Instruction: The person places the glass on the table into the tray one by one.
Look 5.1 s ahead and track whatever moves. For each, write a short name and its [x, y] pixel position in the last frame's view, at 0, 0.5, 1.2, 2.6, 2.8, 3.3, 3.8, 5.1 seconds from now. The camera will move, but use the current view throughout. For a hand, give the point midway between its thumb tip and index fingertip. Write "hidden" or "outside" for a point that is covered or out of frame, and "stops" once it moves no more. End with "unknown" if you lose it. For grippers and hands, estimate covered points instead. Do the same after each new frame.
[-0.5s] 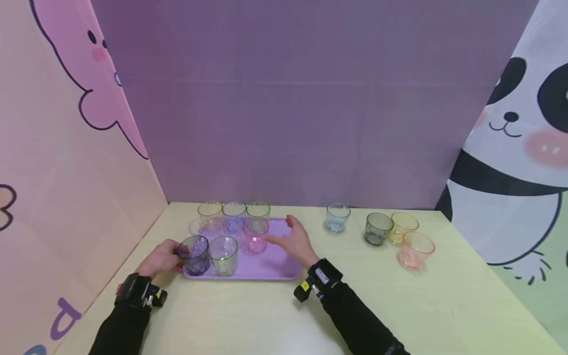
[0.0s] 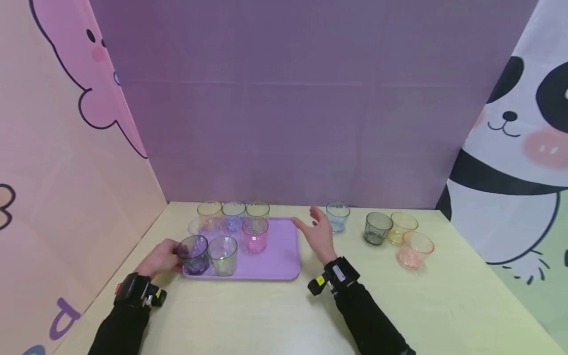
light blue glass: [337, 218] [337, 218] [337, 215] [312, 224] [306, 225] [288, 235] [277, 244] [258, 254]
right hand: [304, 212] [330, 206] [338, 208] [309, 215] [302, 216] [283, 227] [272, 239] [259, 249]

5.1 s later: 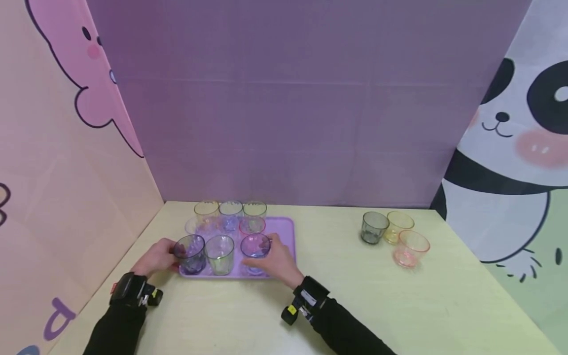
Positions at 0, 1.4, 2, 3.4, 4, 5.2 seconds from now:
right hand: [256, 249] [257, 253] [276, 234] [353, 208] [392, 211] [409, 242]

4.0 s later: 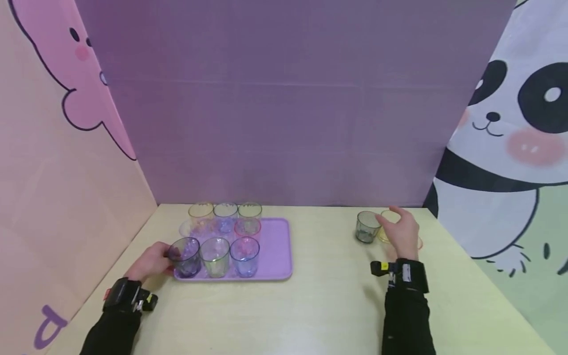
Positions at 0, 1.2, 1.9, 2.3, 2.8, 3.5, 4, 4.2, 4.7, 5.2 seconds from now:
pink glass: [417, 245] [402, 246] [405, 237] [398, 228] [385, 218] [347, 214] [305, 220] [295, 218] [281, 215] [275, 220]
right hand: [386, 210] [403, 240] [406, 226] [402, 215] [385, 203] [341, 203] [301, 212] [290, 210] [277, 207] [275, 211]

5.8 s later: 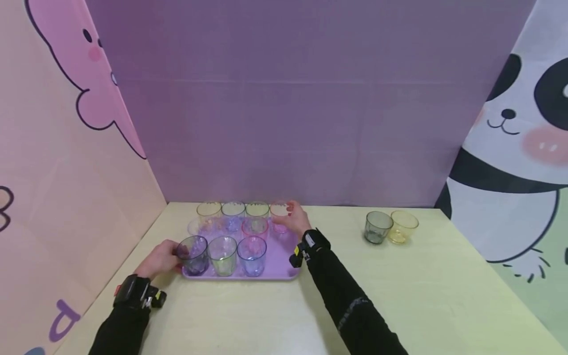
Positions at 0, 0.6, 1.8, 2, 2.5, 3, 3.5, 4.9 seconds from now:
dark gray glass: [377, 227] [377, 227] [377, 227] [377, 227] [377, 227] [376, 228] [376, 228] [352, 219]
right hand: [282, 210] [282, 211] [299, 210] [309, 213] [328, 214] [362, 211] [380, 222] [351, 210]

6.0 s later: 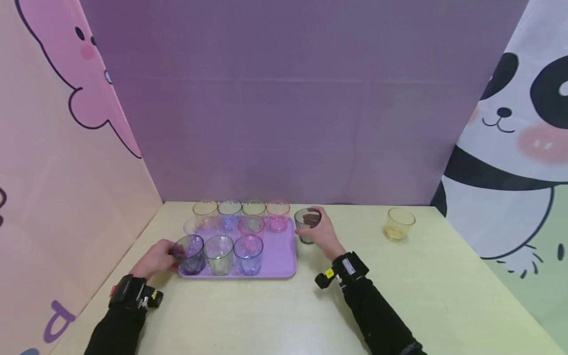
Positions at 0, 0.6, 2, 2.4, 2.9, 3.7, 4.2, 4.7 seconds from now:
dark gray glass: [307, 226] [288, 231] [278, 233] stops
right hand: [303, 218] [284, 224] [278, 229] [279, 230] [290, 223] [326, 212] [364, 201] [394, 205]

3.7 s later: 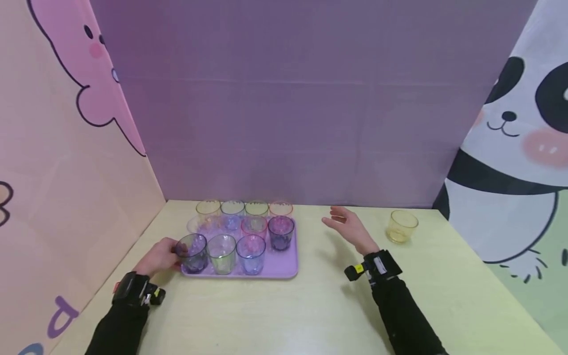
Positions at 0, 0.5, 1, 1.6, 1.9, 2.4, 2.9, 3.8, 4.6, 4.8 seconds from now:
yellow glass: [402, 227] [402, 227] [402, 227] [400, 225] [401, 226] [391, 224] [382, 223] [345, 224] [303, 239] [293, 246]
right hand: [329, 213] [367, 202] [397, 206] [408, 217] [409, 220] [394, 217] [382, 214] [339, 215] [296, 239] [290, 245]

